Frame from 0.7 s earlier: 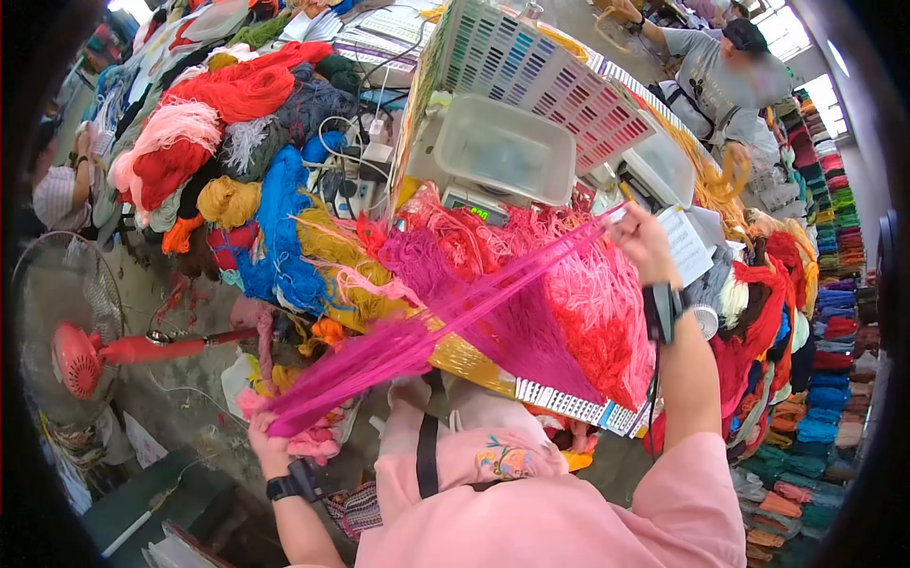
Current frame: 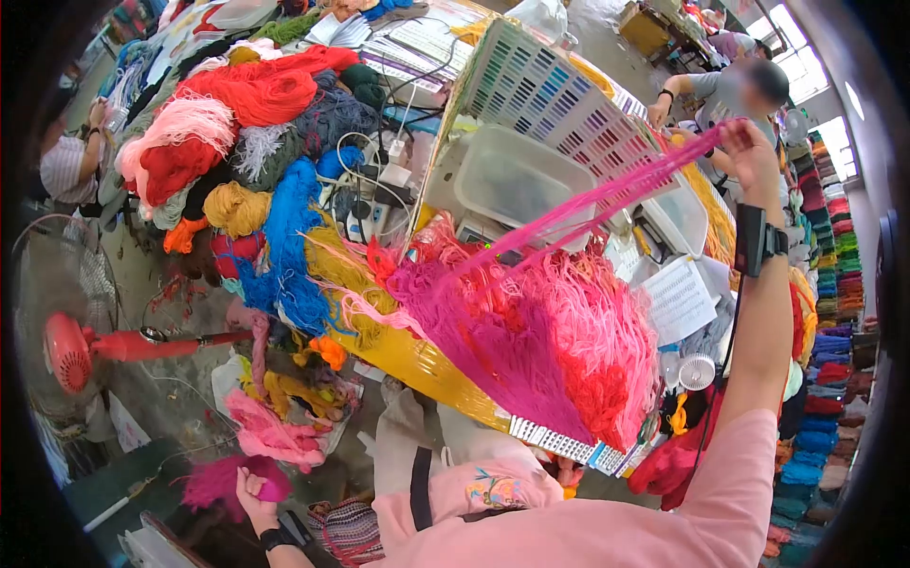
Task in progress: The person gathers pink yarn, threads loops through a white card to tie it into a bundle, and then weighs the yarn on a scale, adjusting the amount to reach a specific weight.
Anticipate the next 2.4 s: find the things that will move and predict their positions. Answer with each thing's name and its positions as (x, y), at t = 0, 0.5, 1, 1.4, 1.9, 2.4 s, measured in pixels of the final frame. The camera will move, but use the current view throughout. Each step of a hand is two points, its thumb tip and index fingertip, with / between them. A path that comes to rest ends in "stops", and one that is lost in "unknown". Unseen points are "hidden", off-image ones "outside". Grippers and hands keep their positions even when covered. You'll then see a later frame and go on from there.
thick magenta yarn skein: (235, 481) (341, 410) (408, 398) (449, 395) (451, 389) (455, 383)
thin bunch of magenta yarn strands: (597, 199) (537, 190) (545, 192) stops
left hand: (237, 470)/(241, 470) (289, 439)/(298, 441) (414, 381)/(431, 378) (453, 370)/(481, 364) (451, 367)/(476, 360) (460, 358)/(491, 353)
right hand: (737, 119)/(728, 120) (541, 249)/(543, 247) (476, 364)/(473, 360) (466, 389)/(456, 386) (488, 382)/(481, 377) (488, 375)/(478, 368)

